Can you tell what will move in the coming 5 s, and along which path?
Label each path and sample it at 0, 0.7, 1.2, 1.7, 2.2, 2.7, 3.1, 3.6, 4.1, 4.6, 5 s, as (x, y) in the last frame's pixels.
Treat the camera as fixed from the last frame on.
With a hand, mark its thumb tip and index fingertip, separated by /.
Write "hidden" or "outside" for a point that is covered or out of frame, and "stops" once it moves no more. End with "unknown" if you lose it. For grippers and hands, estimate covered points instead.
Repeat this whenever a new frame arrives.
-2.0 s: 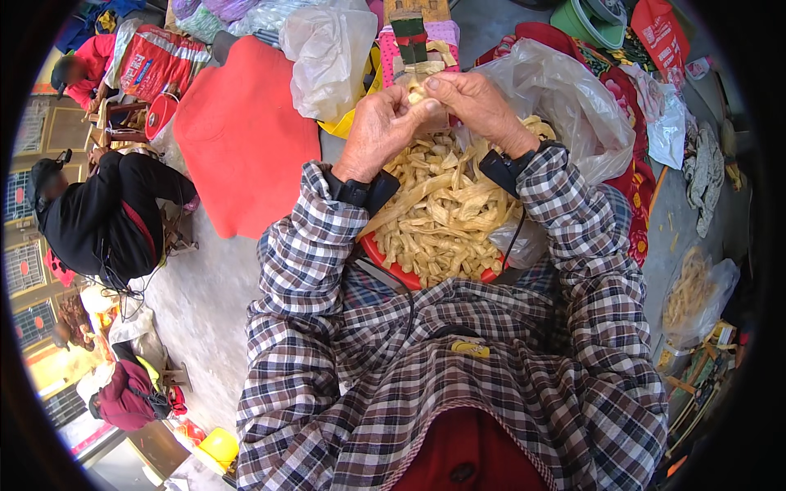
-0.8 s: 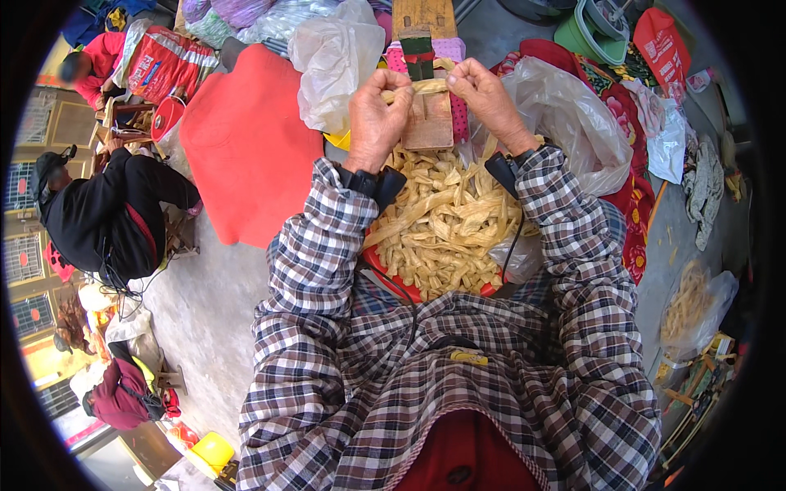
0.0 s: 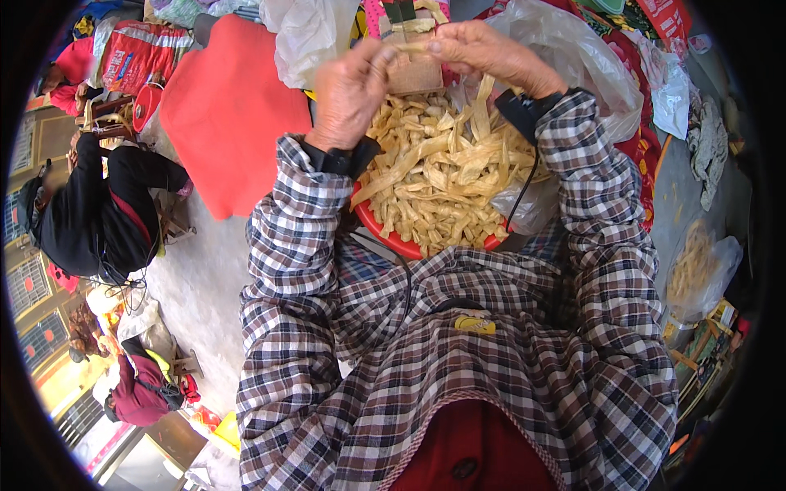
long pale yellow tofu skin strip: (415, 47) (401, 46) (414, 63) (417, 60) (404, 34) (427, 50) (440, 78) (411, 29) (411, 54) (396, 25) (408, 33)
left hand: (390, 52)/(387, 57) (406, 56)/(396, 55) (400, 43)/(407, 48) (411, 72)/(408, 46) (421, 46)/(411, 64) (434, 64)/(398, 25) (453, 72)/(447, 69) (388, 33)/(383, 30) (415, 67)/(404, 47) (349, 29)/(341, 35) (397, 43)/(392, 38)
right hand: (428, 48)/(445, 65) (402, 75)/(399, 61) (414, 68)/(419, 35) (422, 66)/(413, 61) (418, 37)/(407, 45) (439, 9)/(428, 28) (440, 38)/(451, 59) (430, 22)/(435, 26) (414, 46)/(426, 47) (434, 26)/(431, 44) (409, 56)/(409, 38)

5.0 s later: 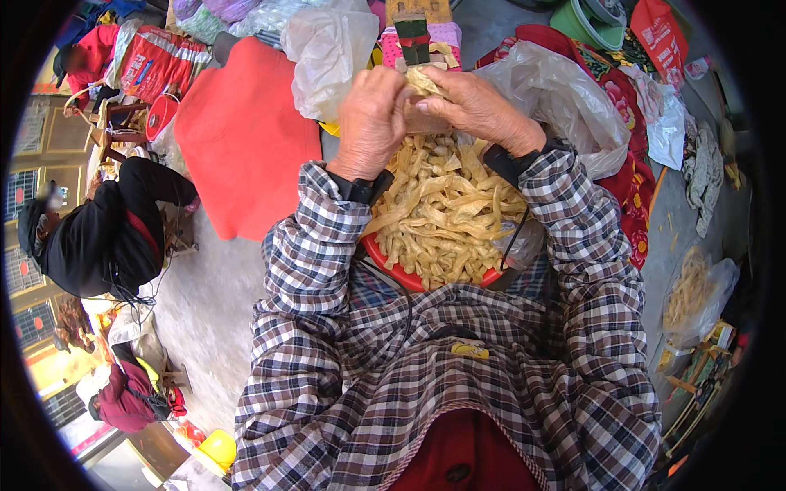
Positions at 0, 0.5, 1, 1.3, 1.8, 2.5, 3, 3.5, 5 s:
long pale yellow tofu skin strip: (421, 81) (432, 95) (431, 94) (423, 104) (435, 98) (425, 118) (434, 83) (448, 89) (412, 76)
left hand: (411, 90)/(406, 86) (420, 86)/(418, 90) (418, 96)/(415, 86) (411, 105)/(405, 92) (428, 95)/(420, 117) (431, 117)/(427, 110) (421, 89)/(416, 84) (431, 104)/(428, 110) (369, 66)/(371, 76)
right hand: (421, 103)/(421, 85) (433, 98)/(434, 80) (424, 102)/(427, 93) (432, 102)/(425, 110) (433, 70)/(424, 89) (424, 83)/(421, 85) (445, 52)/(438, 67) (448, 54)/(451, 68) (440, 85)/(444, 106)

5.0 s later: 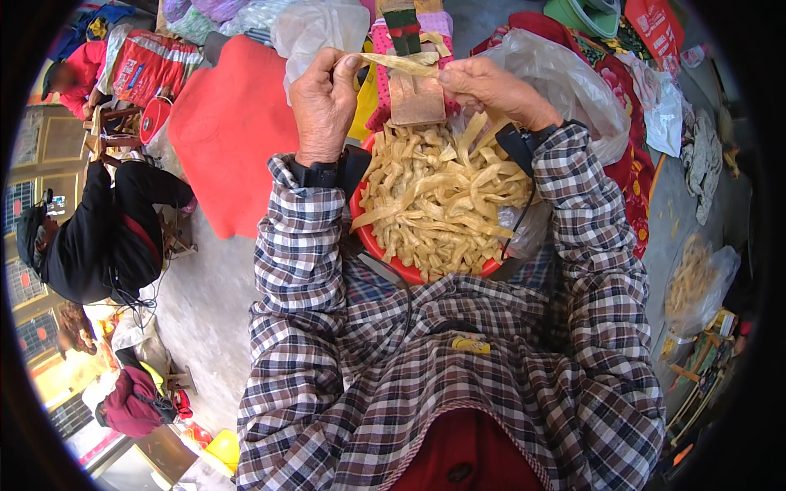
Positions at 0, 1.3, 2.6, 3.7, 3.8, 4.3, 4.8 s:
long pale yellow tofu skin strip: (403, 64) (414, 83) (437, 73) (414, 80) (417, 80) (414, 68) (434, 49)
left hand: (358, 56)/(361, 66) (401, 63)/(414, 67) (423, 82)/(417, 90) (397, 83)/(389, 78) (399, 86)/(390, 80) (389, 68)/(389, 70) (408, 85)/(405, 89)
right hand: (432, 72)/(437, 94) (417, 81)/(418, 62) (449, 41)/(439, 54) (430, 72)/(442, 67) (432, 73)/(445, 69) (427, 77)/(432, 92) (452, 35)/(428, 42)

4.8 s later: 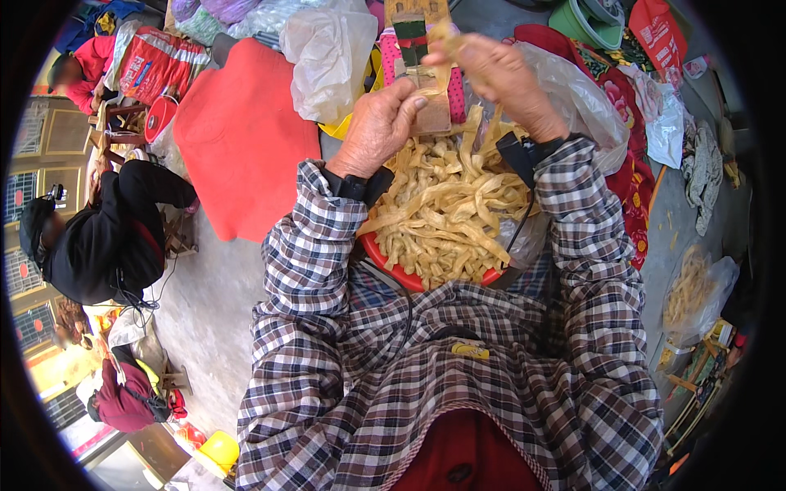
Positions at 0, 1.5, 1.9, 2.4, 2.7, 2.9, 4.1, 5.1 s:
long pale yellow tofu skin strip: (442, 61) (428, 89) (426, 102) (426, 88) (440, 83) (433, 91) (433, 89) (420, 78)
left hand: (416, 95)/(412, 100) (427, 101)/(417, 84) (414, 102)/(409, 87) (434, 101)/(430, 116) (417, 101)/(418, 114) (431, 104)/(423, 84) (408, 106)/(402, 96) (416, 93)/(408, 88)
right hand: (460, 49)/(436, 55) (427, 95)/(428, 87) (433, 96)/(428, 108) (431, 65)/(434, 97) (464, 41)/(451, 59) (453, 50)/(444, 68) (442, 85)/(458, 82) (421, 97)/(416, 88)

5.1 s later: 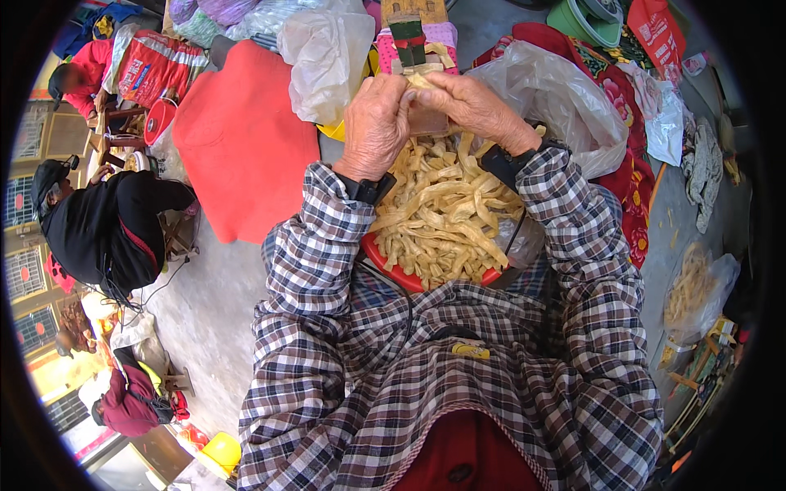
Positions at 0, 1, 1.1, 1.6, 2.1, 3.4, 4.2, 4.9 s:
long pale yellow tofu skin strip: (418, 80) (423, 100) (414, 104) (416, 91) (440, 93) (435, 87) (423, 89) (423, 89)
wide pale yellow tofu skin strip: (419, 196) (419, 196) (419, 196) (419, 196) (419, 196) (419, 196) (467, 188) (459, 113)
left hand: (413, 95)/(406, 90) (417, 111)/(415, 85) (416, 104)/(413, 82) (421, 107)/(409, 114) (437, 107)/(431, 94) (428, 131)/(420, 124) (458, 182)/(451, 186) (416, 118)/(419, 105)
right hand: (419, 99)/(413, 90) (422, 105)/(420, 99) (423, 103)/(415, 106) (424, 83)/(416, 93) (448, 60)/(455, 73) (443, 78)/(448, 77) (467, 65)/(458, 74) (483, 91)/(490, 134)

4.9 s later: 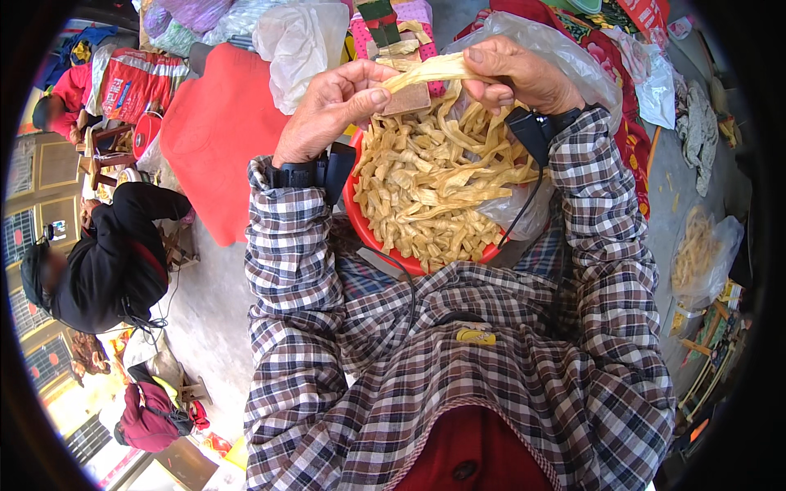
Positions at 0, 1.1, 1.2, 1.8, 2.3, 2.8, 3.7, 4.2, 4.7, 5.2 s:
wide pale yellow tofu skin strip: (430, 70) (394, 70) (392, 68) (391, 81) (394, 73) (400, 59) (421, 74) (394, 61) (397, 61) (393, 52)
left hand: (391, 90)/(395, 78) (396, 71)/(395, 62) (398, 70)/(401, 62) (389, 63)/(397, 61) (386, 83)/(378, 66) (384, 68)/(382, 85) (406, 94)/(401, 93) (383, 79)/(375, 74) (384, 81)/(377, 76) (378, 70)/(368, 66)
right hand: (459, 52)/(474, 98) (404, 82)/(397, 88) (404, 82)/(397, 92) (397, 78)/(397, 57) (405, 67)/(400, 79) (420, 25)/(415, 47) (422, 33)/(442, 49) (413, 56)/(428, 53) (412, 62)/(427, 56) (409, 51)/(424, 43)

